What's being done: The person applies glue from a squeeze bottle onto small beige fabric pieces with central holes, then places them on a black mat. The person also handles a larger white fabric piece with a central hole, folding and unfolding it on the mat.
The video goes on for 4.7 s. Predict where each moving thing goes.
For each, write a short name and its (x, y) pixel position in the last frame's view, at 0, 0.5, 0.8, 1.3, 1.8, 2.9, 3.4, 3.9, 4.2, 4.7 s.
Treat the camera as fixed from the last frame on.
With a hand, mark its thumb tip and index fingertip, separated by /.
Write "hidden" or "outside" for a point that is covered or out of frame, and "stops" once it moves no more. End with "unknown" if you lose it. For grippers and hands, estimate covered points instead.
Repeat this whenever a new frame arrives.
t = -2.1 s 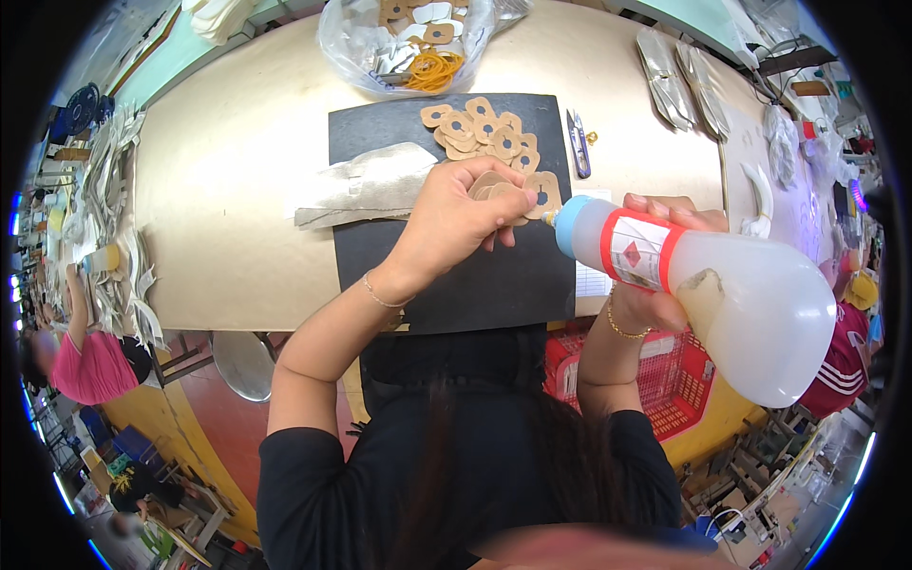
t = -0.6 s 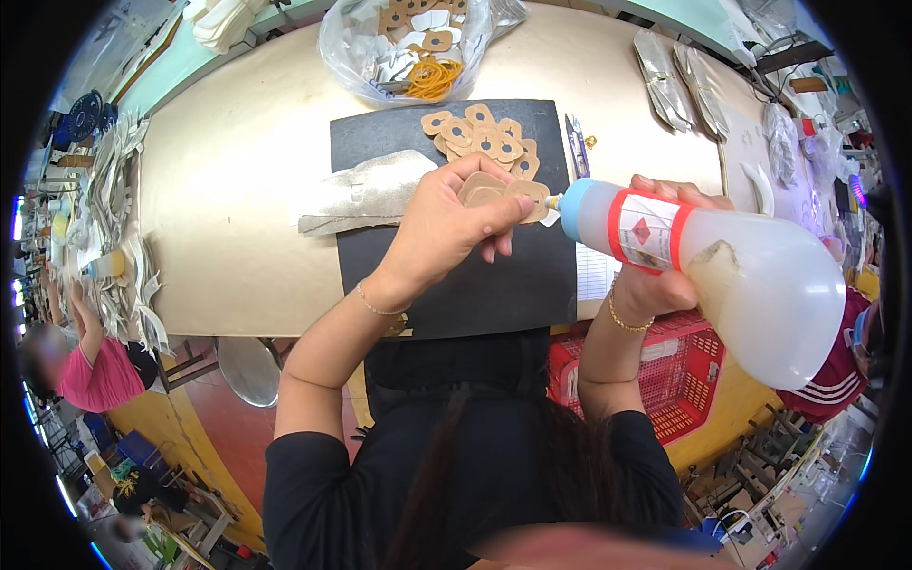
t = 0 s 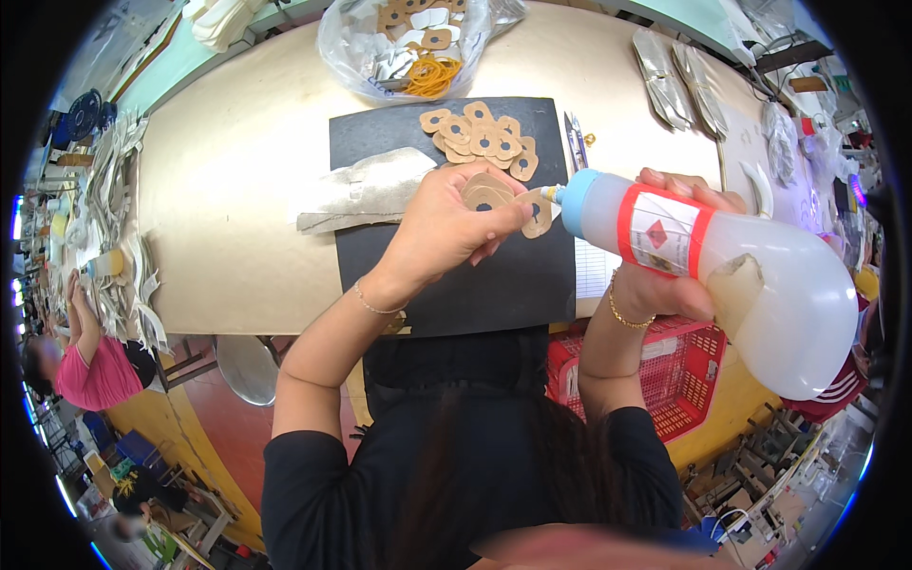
translucent glue squeeze bottle with blue cap and red label: (717, 256) (711, 252) (729, 259) (726, 256) (724, 257) (721, 261) (695, 245) (722, 248) (724, 250) (703, 238)
small stack of beige fabric pieces with central holes: (490, 195) (496, 197) (457, 135) (441, 145) (497, 187) (492, 186) (504, 199) (472, 136) (445, 122) (499, 198)
left hand: (531, 210)/(520, 199) (532, 211)/(520, 208) (483, 136)/(471, 137) (453, 123)/(466, 116) (525, 193)/(518, 187) (524, 193)/(512, 188) (540, 215)/(526, 222) (507, 148)/(492, 149) (472, 124)/(465, 121) (531, 211)/(515, 203)
right hand: (673, 345)/(703, 185) (663, 329)/(692, 176) (703, 332)/(726, 189) (696, 339)/(722, 193) (697, 345)/(722, 192) (676, 342)/(713, 199) (655, 313)/(658, 157) (698, 293)/(724, 181) (698, 293)/(716, 184) (685, 291)/(678, 157)

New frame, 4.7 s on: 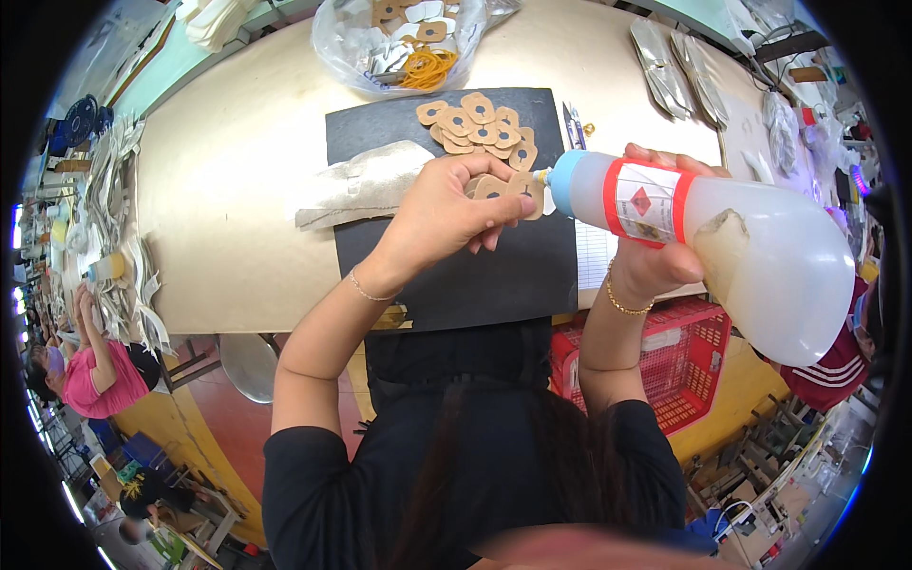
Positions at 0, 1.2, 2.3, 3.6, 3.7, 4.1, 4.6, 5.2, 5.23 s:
translucent glue squeeze bottle with blue cap and red label: (705, 228) (708, 255) (716, 237) (710, 241) (711, 244) (719, 245) (731, 243) (706, 230) (711, 232)
small stack of beige fabric pieces with central holes: (497, 190) (498, 171) (500, 190) (499, 167) (485, 129) (464, 144) (494, 184) (502, 209) (502, 207)
left hand: (530, 203)/(514, 194) (532, 168)/(521, 174) (542, 207)/(526, 204) (532, 177)/(517, 171) (519, 138)/(502, 132) (477, 129)/(486, 109) (532, 192)/(517, 191) (538, 223)/(528, 227) (538, 221)/(527, 225)
right hand: (688, 282)/(678, 146) (677, 326)/(699, 197) (711, 291)/(700, 164) (705, 317)/(694, 199) (707, 318)/(697, 202) (720, 321)/(707, 199) (722, 298)/(720, 170) (679, 285)/(672, 156) (690, 286)/(678, 157)

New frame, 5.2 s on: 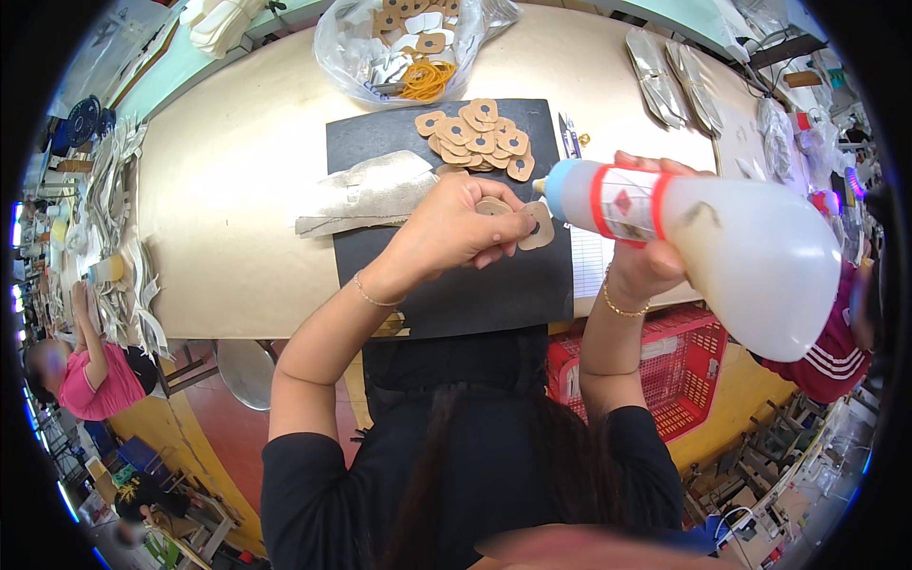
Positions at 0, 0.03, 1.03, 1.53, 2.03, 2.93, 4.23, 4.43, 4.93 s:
translucent glue squeeze bottle with blue cap and red label: (695, 228) (701, 230) (706, 242) (719, 247) (708, 226) (689, 226) (705, 219) (694, 213) (696, 234)
small stack of beige fabric pieces with central holes: (497, 211) (497, 209) (480, 118) (494, 190) (503, 191) (503, 180) (496, 196) (499, 201) (493, 185)
left hand: (532, 225)/(522, 229) (532, 223)/(522, 227) (509, 120)/(499, 106) (516, 182)/(518, 169) (529, 201)/(519, 184) (531, 184)/(519, 181) (531, 205)/(529, 190) (535, 209)/(530, 201) (530, 188)/(522, 191)
right hand: (668, 280)/(662, 158) (679, 281)/(668, 159) (698, 322)/(695, 199) (714, 317)/(712, 188) (690, 262)/(699, 157) (640, 293)/(667, 161) (692, 256)/(684, 145) (667, 244)/(678, 140) (664, 282)/(676, 159)

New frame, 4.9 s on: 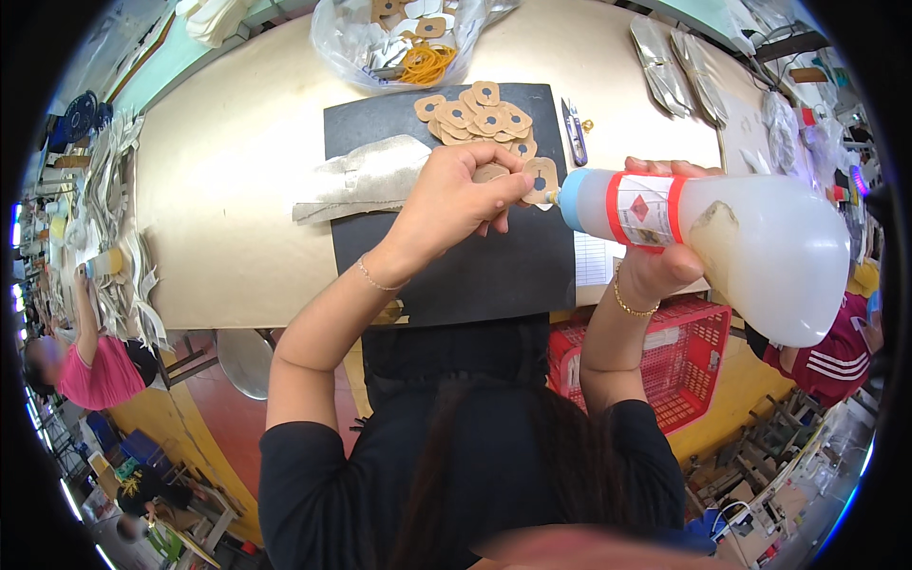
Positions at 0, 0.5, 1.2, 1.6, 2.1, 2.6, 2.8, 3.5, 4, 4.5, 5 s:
translucent glue squeeze bottle with blue cap and red label: (705, 228) (711, 221) (722, 218) (696, 216) (689, 237) (698, 237) (702, 236) (702, 224) (714, 234) (699, 233) (705, 209)
small stack of beige fabric pieces with central holes: (494, 175) (490, 160) (479, 174) (491, 188) (482, 179) (449, 121) (446, 142) (497, 203) (500, 212) (498, 213) (503, 230)
left hand: (533, 179)/(524, 181) (525, 160)/(516, 162) (513, 173)/(502, 171) (530, 190)/(521, 184) (525, 175)/(513, 182) (482, 118)/(464, 117) (461, 128)/(465, 111) (531, 212)/(516, 222) (538, 216)/(519, 232) (532, 205)/(515, 225) (544, 228)/(519, 248)
right hand: (673, 277)/(684, 150) (699, 293)/(687, 164) (716, 258)/(703, 143) (664, 256)/(667, 135) (640, 318)/(671, 165) (675, 318)/(681, 187) (679, 315)/(685, 183) (685, 289)/(668, 139) (706, 299)/(685, 153) (672, 318)/(667, 167) (702, 261)/(671, 142)

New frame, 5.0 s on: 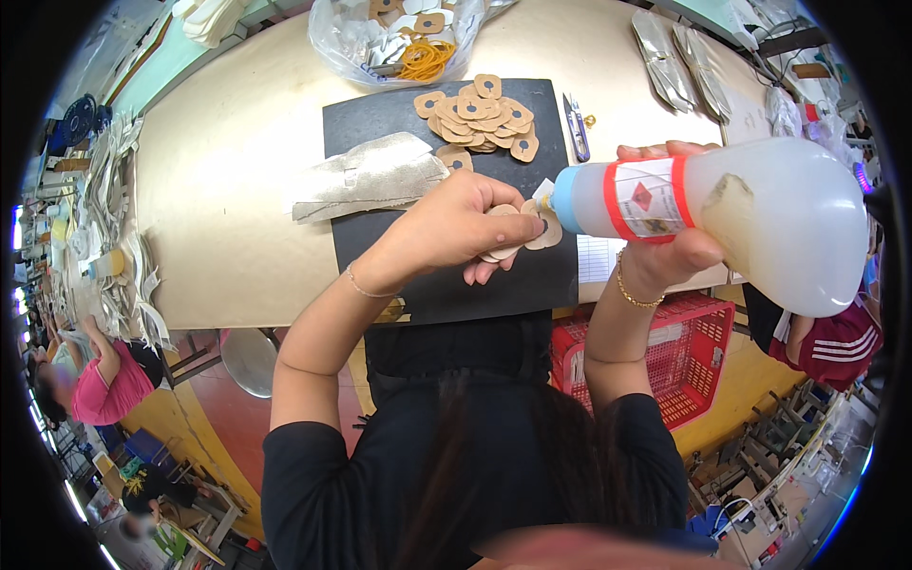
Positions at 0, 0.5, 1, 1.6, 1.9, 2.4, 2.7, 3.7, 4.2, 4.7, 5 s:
translucent glue squeeze bottle with blue cap and red label: (710, 208) (735, 224) (731, 223) (700, 206) (718, 236) (721, 234) (736, 237) (704, 205) (698, 233) (723, 241) (732, 231)
small stack of beige fabric pieces with central holes: (504, 228) (493, 177) (487, 171) (499, 201) (499, 198) (509, 200) (504, 170) (491, 197) (496, 204) (467, 121) (485, 162)
left hand: (546, 225)/(521, 246) (522, 168)/(499, 185) (500, 160)/(506, 163) (543, 208)/(525, 211) (535, 182)/(524, 195) (541, 188)/(520, 201) (525, 159)/(500, 176) (531, 203)/(526, 196) (537, 185)/(523, 192) (498, 107)/(486, 110) (496, 155)/(493, 139)
right hand: (706, 262)/(675, 139) (740, 272)/(707, 151) (737, 271)/(707, 148) (673, 250)/(672, 129) (710, 291)/(688, 154) (719, 315)/(707, 169) (747, 325)/(723, 173) (683, 249)/(679, 130) (662, 286)/(660, 157) (728, 327)/(705, 187) (735, 302)/(717, 161)

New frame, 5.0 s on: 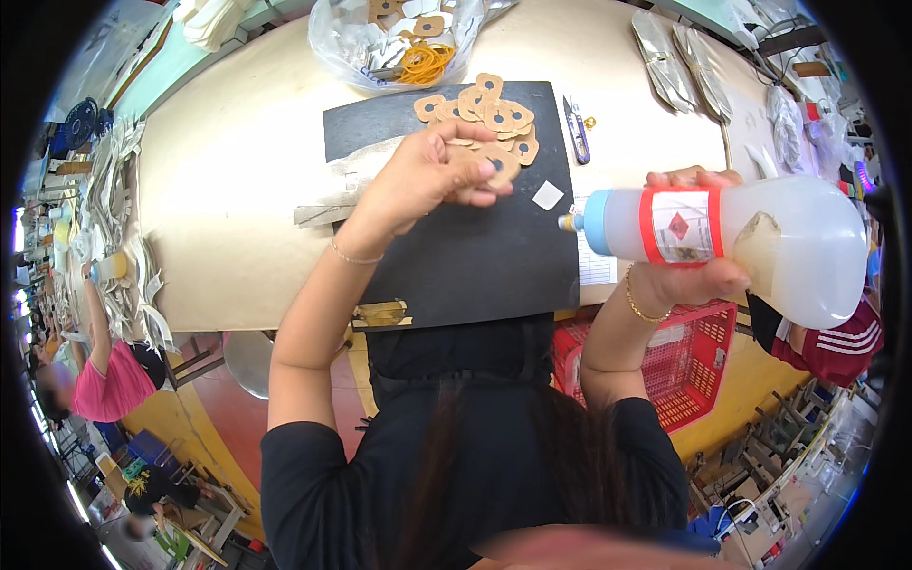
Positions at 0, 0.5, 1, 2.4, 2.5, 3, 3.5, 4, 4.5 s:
translucent glue squeeze bottle with blue cap and red label: (731, 234) (703, 220) (701, 230) (700, 237) (695, 233) (700, 254) (704, 244) (729, 228) (628, 61)
small stack of beige fabric pieces with central holes: (484, 165) (502, 208) (500, 190) (527, 196) (529, 199) (537, 184) (537, 183) (457, 116) (457, 116)
left hand: (496, 159)/(493, 142) (542, 211)/(533, 211) (535, 186)/(526, 194) (529, 196)/(517, 186) (531, 200)/(519, 190) (531, 183)/(518, 180) (531, 183)/(519, 182) (437, 116)/(390, 75) (481, 266)/(482, 235)
right hand: (734, 306)/(716, 164) (668, 265)/(672, 137) (655, 277)/(665, 149) (647, 278)/(705, 149) (648, 276)/(687, 148) (661, 333)/(686, 180) (686, 324)/(690, 179) (729, 266)/(711, 170) (599, 57)/(634, 52)

